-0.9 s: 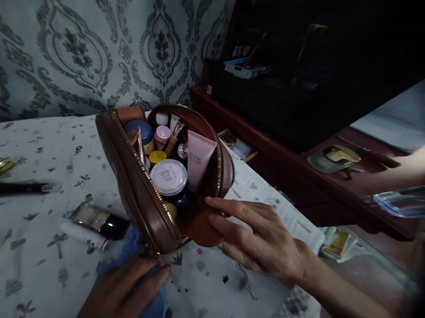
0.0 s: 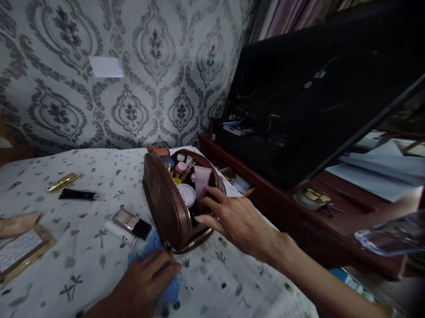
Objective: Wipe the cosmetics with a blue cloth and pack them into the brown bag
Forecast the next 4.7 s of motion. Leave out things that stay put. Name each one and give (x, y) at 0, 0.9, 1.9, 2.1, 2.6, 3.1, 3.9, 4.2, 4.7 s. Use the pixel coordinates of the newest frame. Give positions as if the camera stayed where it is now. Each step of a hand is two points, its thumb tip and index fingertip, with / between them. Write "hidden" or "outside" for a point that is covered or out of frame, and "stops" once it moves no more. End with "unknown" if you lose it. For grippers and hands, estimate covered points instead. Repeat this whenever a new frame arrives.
blue cloth: (158, 269) (158, 268) (124, 239) (119, 244) (99, 262) (100, 269) (100, 265) (97, 271) (60, 250)
foundation bottle with black cap: (131, 223) (131, 223) (137, 224) (134, 225) (122, 243) (118, 250) (124, 247) (120, 248) (119, 240)
slim white cosmetic tube: (120, 233) (120, 233) (120, 233) (120, 233) (120, 233) (120, 233) (120, 233) (120, 233) (108, 253)
left hand: (153, 285)/(179, 268) (160, 278)/(177, 268) (123, 221)/(124, 210) (119, 220)/(120, 216) (102, 225)/(104, 225) (111, 231)/(109, 223) (106, 222)/(106, 217) (95, 228)/(104, 220) (43, 225)/(36, 221)
right hand: (195, 216)/(205, 208) (193, 209)/(199, 202) (132, 248)/(128, 225) (129, 251)/(125, 227) (125, 262)/(126, 233) (117, 271)/(127, 244) (122, 264)/(127, 244) (116, 271)/(119, 248) (123, 261)/(121, 244)

